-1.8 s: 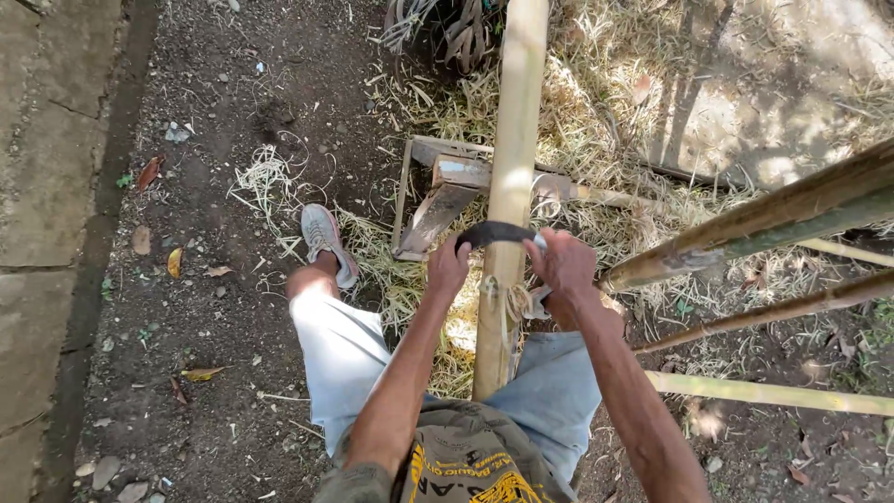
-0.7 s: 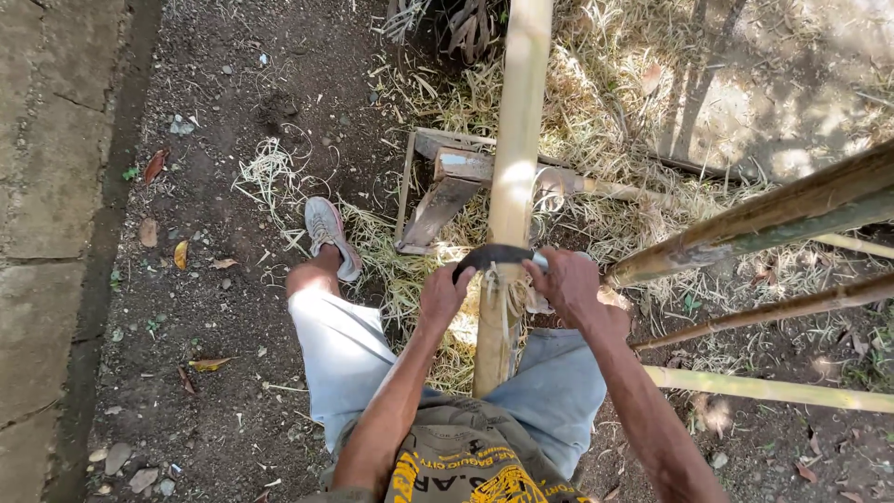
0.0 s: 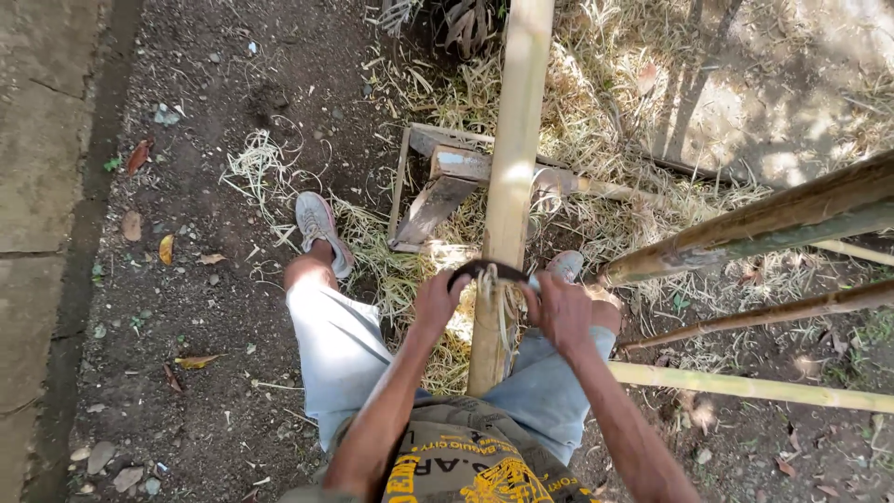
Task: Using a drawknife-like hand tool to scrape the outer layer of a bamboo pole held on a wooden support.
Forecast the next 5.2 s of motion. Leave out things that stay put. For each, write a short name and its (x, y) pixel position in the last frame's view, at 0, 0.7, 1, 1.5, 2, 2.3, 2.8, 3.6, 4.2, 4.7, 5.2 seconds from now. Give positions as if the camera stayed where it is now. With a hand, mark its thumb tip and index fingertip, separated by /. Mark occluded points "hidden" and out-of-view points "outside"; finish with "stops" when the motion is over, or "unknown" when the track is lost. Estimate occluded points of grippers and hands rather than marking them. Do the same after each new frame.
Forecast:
curved sickle blade: (494, 270) (493, 265) (492, 233) (470, 256) (507, 205) (497, 181) (499, 247) (506, 181) (500, 272) (507, 222) (513, 182)
left hand: (467, 277)/(459, 288) (464, 268)/(455, 253) (510, 336)/(469, 304) (494, 360)/(495, 336) (459, 231)/(447, 209) (467, 204)/(454, 194) (457, 259)/(456, 267) (465, 197)/(460, 199) (462, 284)/(453, 273) (472, 238)/(468, 231) (475, 193)/(465, 194)
right hand: (522, 283)/(539, 280) (520, 284)/(533, 284) (515, 268)/(526, 285) (484, 292)/(506, 290) (540, 224)/(547, 230) (524, 189)/(537, 199) (530, 261)/(539, 260) (528, 189)/(544, 183) (525, 287)/(539, 278) (537, 235)/(539, 233) (537, 192)/(549, 182)

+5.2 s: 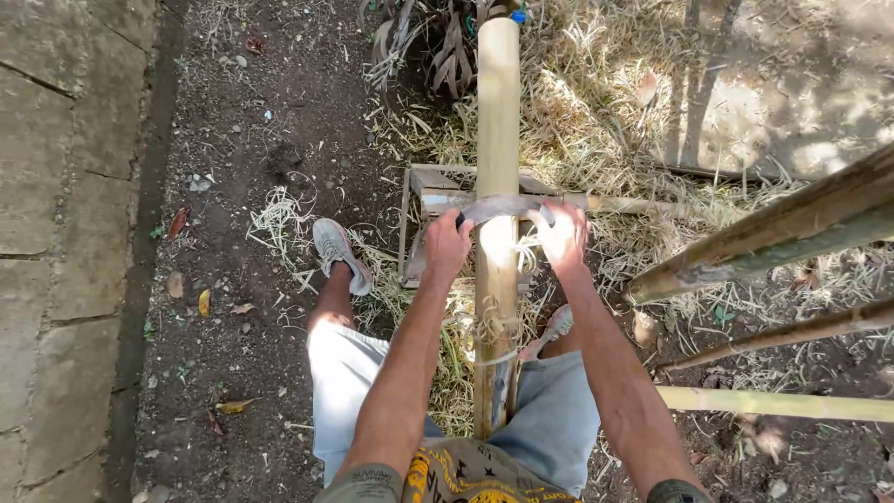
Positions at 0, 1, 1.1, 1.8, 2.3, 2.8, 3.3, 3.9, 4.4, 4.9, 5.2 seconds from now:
curved sickle blade: (506, 205) (496, 252) (495, 222) (501, 306) (498, 255) (499, 224) (502, 307) (498, 209) (508, 293) (559, 240) (567, 255)
left hand: (469, 221)/(460, 222) (460, 270)/(457, 271) (462, 241)/(455, 242) (461, 315)/(457, 310) (463, 269)/(459, 274) (467, 236)/(461, 238) (467, 318)/(458, 315) (463, 227)/(453, 225) (470, 307)/(464, 302) (527, 383)/(486, 348) (523, 363)/(480, 338)
right hand: (530, 213)/(542, 202) (531, 255)/(532, 253) (526, 232)/(535, 231) (527, 313)/(537, 302) (528, 262)/(534, 253) (528, 241)/(535, 236) (527, 317)/(536, 305) (524, 218)/(539, 210) (532, 303)/(541, 294) (574, 293)/(567, 309) (567, 304)/(567, 319)

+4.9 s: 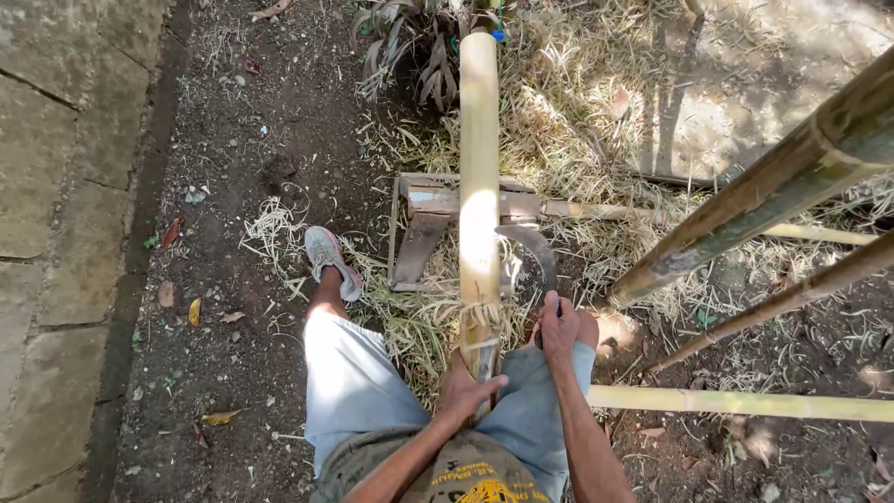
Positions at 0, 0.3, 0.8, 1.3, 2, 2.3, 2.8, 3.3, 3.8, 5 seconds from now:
curved sickle blade: (536, 245) (544, 259) (538, 266) (538, 253) (482, 202) (488, 207) (482, 252) (482, 276) (486, 208) (487, 210)
left hand: (507, 380)/(468, 348) (503, 361)/(463, 339) (483, 376)/(480, 352) (482, 291)/(454, 279) (442, 242)/(437, 233) (454, 224)/(447, 217) (446, 262)/(446, 258) (452, 294)/(453, 292) (453, 228)/(444, 234) (455, 230)/(450, 230)
right hand: (551, 294)/(545, 310) (545, 305)/(546, 321) (543, 312)/(542, 326) (544, 306)/(542, 325) (522, 212)/(529, 203) (515, 213)/(528, 205) (513, 263)/(531, 276) (512, 280)/(529, 292) (501, 211)/(518, 208) (503, 213)/(517, 203)

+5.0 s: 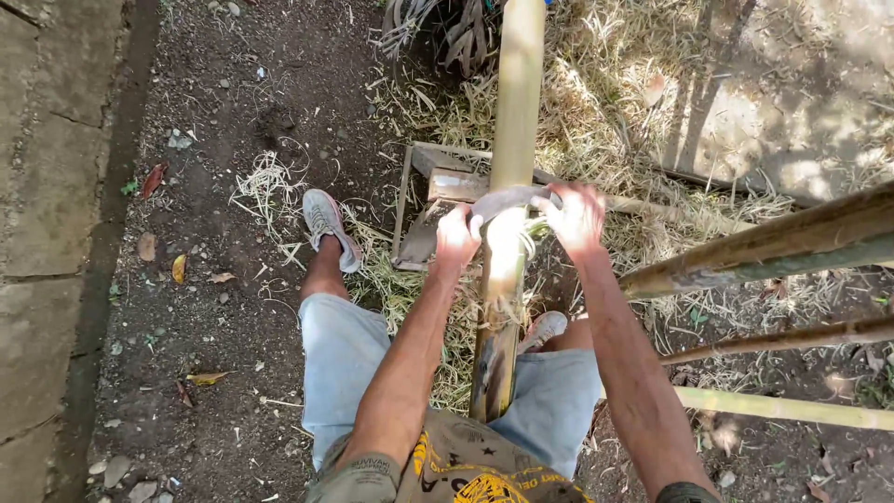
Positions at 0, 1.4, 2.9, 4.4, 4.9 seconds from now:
curved sickle blade: (514, 196) (510, 190) (502, 213) (500, 276) (505, 262)
left hand: (477, 213)/(470, 213) (475, 207)/(464, 208) (473, 224)/(466, 224) (474, 283)/(471, 285) (476, 268)/(468, 268)
right hand: (534, 202)/(548, 192) (529, 194)/(542, 187) (528, 223)/(541, 216) (527, 293)/(540, 284) (527, 277)/(537, 275)

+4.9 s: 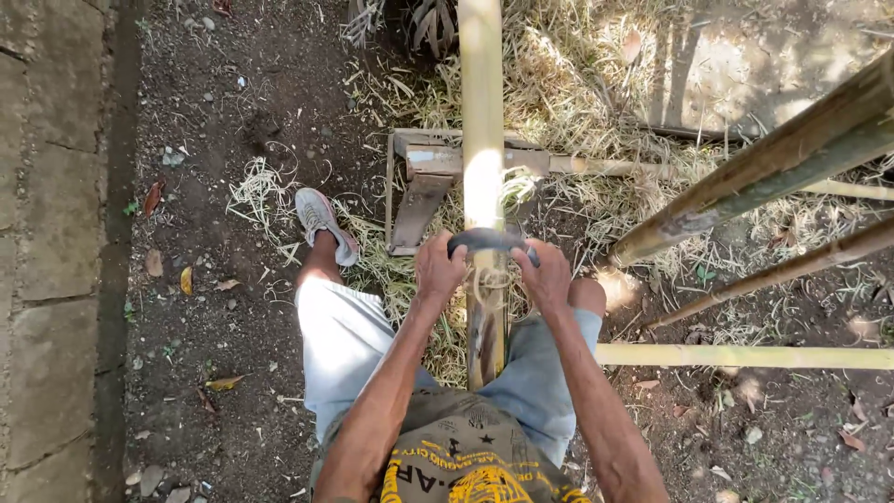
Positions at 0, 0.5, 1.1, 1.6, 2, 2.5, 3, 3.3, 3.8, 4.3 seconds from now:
curved sickle blade: (492, 239) (496, 184) (506, 265) (485, 229) (456, 241) (456, 239) (574, 187) (541, 155) (488, 148) (487, 191)
left hand: (464, 248)/(456, 249) (468, 191)/(457, 189) (479, 275)/(472, 262) (519, 327)/(481, 302) (494, 325)/(491, 309) (488, 326)/(485, 311) (485, 200)/(465, 168) (448, 170)/(437, 162) (448, 171)/(443, 166) (453, 215)/(447, 205)
right hand: (514, 251)/(526, 248) (519, 196)/(522, 188) (533, 275)/(541, 256) (520, 257)/(522, 251) (491, 261)/(496, 255) (490, 255)/(497, 244) (578, 255)/(565, 270) (571, 203)/(573, 219) (516, 150)/(529, 145) (519, 197)/(535, 197)

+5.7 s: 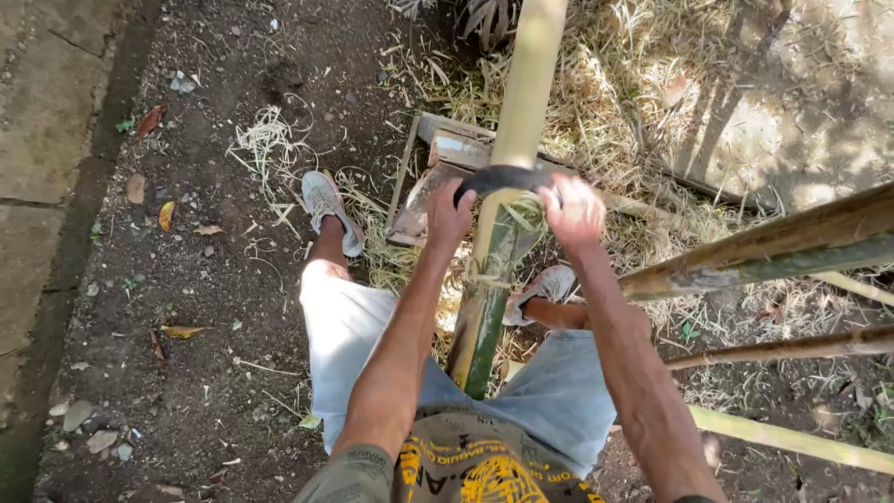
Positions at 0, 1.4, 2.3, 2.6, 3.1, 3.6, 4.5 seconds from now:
curved sickle blade: (507, 177) (505, 204) (515, 171) (509, 190) (500, 265) (523, 173) (505, 276)
left hand: (470, 192)/(466, 186) (468, 216)/(463, 211) (472, 185)/(465, 187) (471, 198)/(464, 201) (460, 273)/(458, 275) (479, 182)/(474, 185) (463, 282)/(458, 278)
right hand: (544, 191)/(554, 186) (538, 218)/(545, 209) (548, 187)/(561, 177) (543, 207)/(548, 207) (531, 291)/(542, 282) (551, 190)/(562, 180) (534, 301)/(543, 288)

